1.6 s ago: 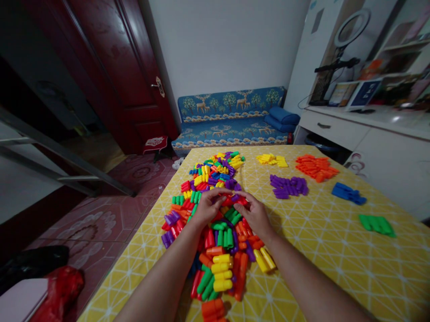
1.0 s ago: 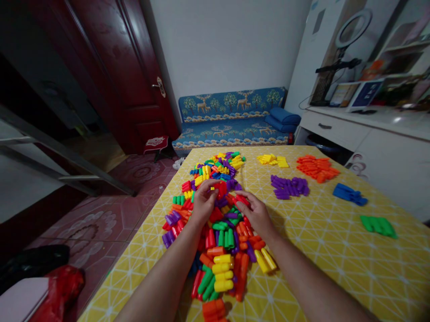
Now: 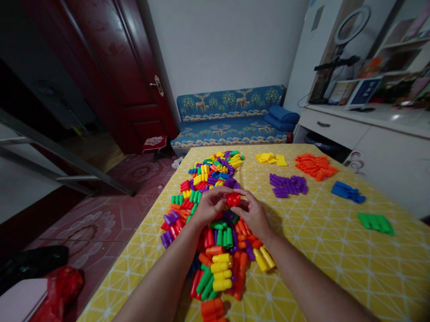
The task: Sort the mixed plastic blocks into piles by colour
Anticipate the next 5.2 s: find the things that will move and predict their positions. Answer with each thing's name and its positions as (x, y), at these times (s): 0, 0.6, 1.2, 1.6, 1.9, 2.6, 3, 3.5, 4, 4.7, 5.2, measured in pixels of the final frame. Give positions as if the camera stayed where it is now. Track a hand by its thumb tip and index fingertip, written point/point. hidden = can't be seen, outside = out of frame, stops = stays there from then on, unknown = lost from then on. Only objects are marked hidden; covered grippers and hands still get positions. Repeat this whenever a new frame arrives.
red plastic blocks: (232, 199) (236, 202) (256, 186) (261, 187) (257, 190) (291, 207) (310, 216) (286, 215) (302, 215) (311, 217) (311, 217)
left hand: (230, 200)/(233, 194) (234, 205)/(236, 196) (230, 199)/(233, 191) (228, 201)/(234, 195) (228, 201)/(235, 198) (228, 200)/(234, 198) (228, 201)/(234, 199) (228, 200)/(234, 199) (228, 200)/(234, 199) (229, 198)/(234, 197) (210, 185)/(212, 185)
right hand: (232, 208)/(233, 192) (233, 207)/(237, 194) (252, 191)/(257, 185) (265, 188)/(263, 186) (261, 190)/(259, 189) unknown

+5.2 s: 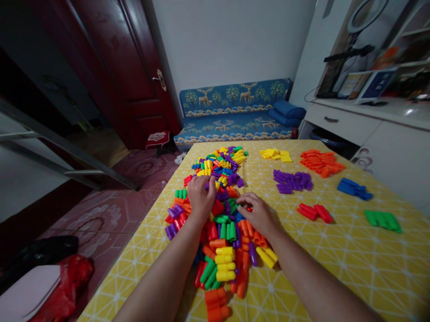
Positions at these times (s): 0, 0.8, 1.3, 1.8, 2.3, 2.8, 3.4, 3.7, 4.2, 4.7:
green plastic blocks: hidden hidden (231, 197) (226, 192) (247, 196) (247, 197) (239, 197) (239, 198) (280, 193) (306, 200)
left hand: (214, 180)/(216, 180) (215, 194)/(219, 179) (239, 206)/(243, 190) (232, 189)/(228, 180) (229, 188)/(229, 188) (235, 213)/(225, 206) (235, 190)/(233, 193) (232, 187)/(232, 194) (232, 190)/(232, 193) (233, 190)/(232, 194)
right hand: (240, 207)/(236, 205) (234, 216)/(229, 200) (238, 202)/(238, 189) (238, 201)/(238, 185) (245, 197)/(245, 192) (248, 194)/(248, 192) (240, 201)/(240, 198) (241, 198)/(241, 194) (284, 194)/(286, 190) unknown

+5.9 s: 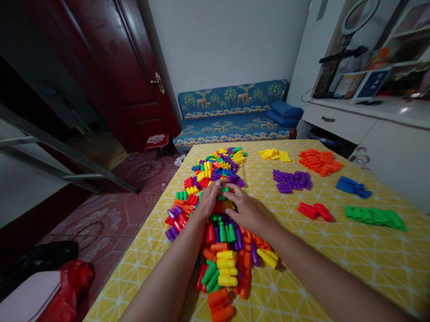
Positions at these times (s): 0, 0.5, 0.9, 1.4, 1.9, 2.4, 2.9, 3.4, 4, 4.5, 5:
green plastic block: (223, 193) (275, 186) (351, 209) stops
purple plastic block: (245, 198) (245, 198) (245, 198) (245, 198) (249, 196) (283, 181) hidden hidden hidden hidden hidden
orange plastic block: hidden (235, 190) (235, 190) (235, 190) (235, 190) (235, 190) (235, 190) (233, 190) (240, 198) (247, 195) (245, 197)
left hand: (221, 181)/(230, 182) (223, 181)/(232, 182) (222, 181)/(231, 184) (218, 181)/(221, 184) (222, 185)/(223, 186) (223, 187)/(225, 185) (227, 198)/(232, 187) (223, 188)/(229, 183) (226, 186)/(227, 188) (229, 189)/(230, 190) (229, 189)/(231, 189)
right hand: (230, 208)/(219, 193) (273, 191)/(272, 181) (340, 208)/(344, 199) (272, 206)/(264, 198) (250, 199)/(245, 192) (275, 184)/(284, 173) (236, 211)/(232, 196) (233, 210)/(230, 194) (240, 201)/(236, 197) (247, 196)/(243, 191) (246, 197)/(243, 192)

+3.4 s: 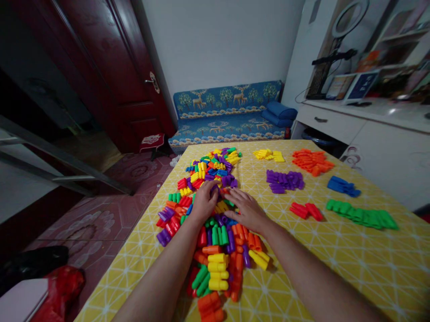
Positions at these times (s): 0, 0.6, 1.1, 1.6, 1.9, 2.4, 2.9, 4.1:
orange plastic block: (226, 191) (233, 199) (240, 196) (238, 198) (239, 197) (312, 163) hidden hidden
purple plastic block: (215, 191) (221, 193) (220, 194) (220, 194) (221, 194) (221, 194) (219, 196) (250, 192)
right hand: (226, 211)/(223, 195) (233, 202)/(229, 198) (240, 197)/(237, 192) (239, 198)/(236, 193) (239, 198)/(237, 193) (305, 148)/(303, 146) (245, 196)/(246, 189) (249, 192)/(242, 188)

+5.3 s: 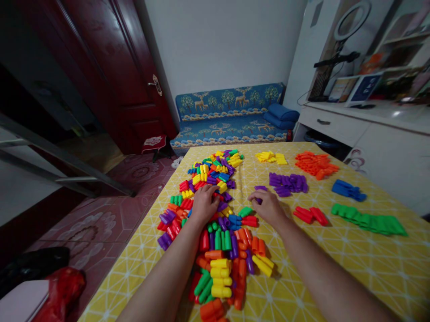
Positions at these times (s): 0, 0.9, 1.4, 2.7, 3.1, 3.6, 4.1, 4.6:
purple plastic block: (260, 190) (265, 195) (263, 180) stops
purple plastic blocks: hidden hidden hidden (237, 201) (233, 202) (240, 195) (270, 184) (257, 190)
left hand: (218, 196)/(220, 187) (218, 196)/(220, 188) (218, 196)/(221, 186) (223, 199)/(227, 191) (224, 199)/(226, 193) (224, 199)/(227, 196) stops
right hand: (257, 198)/(250, 197) (262, 193)/(260, 197) (254, 193)/(253, 183) (233, 207)/(229, 197) (234, 209)/(224, 191) (239, 201)/(235, 190) (268, 178)/(268, 176) (253, 197)/(250, 187)

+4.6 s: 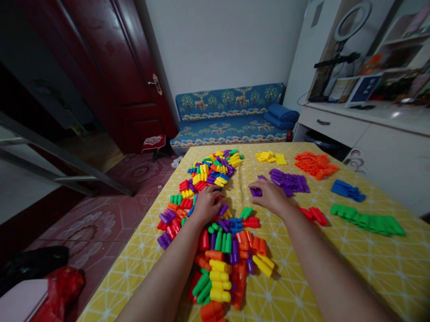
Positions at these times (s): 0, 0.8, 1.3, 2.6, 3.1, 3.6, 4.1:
purple plastic blocks: (257, 191) (266, 187) (266, 179) stops
small green plastic block: (246, 213) (246, 213) (246, 213) (237, 201) (235, 197) stops
small red plastic blocks: (251, 223) (251, 223) (251, 223) (251, 223) (247, 222) (232, 195) (236, 196)
right hand: (253, 197)/(250, 187) (265, 201)/(264, 201) (261, 190)/(261, 186) (236, 206)/(234, 198) (257, 227)/(249, 218) (229, 198)/(229, 192) (234, 193)/(236, 195)

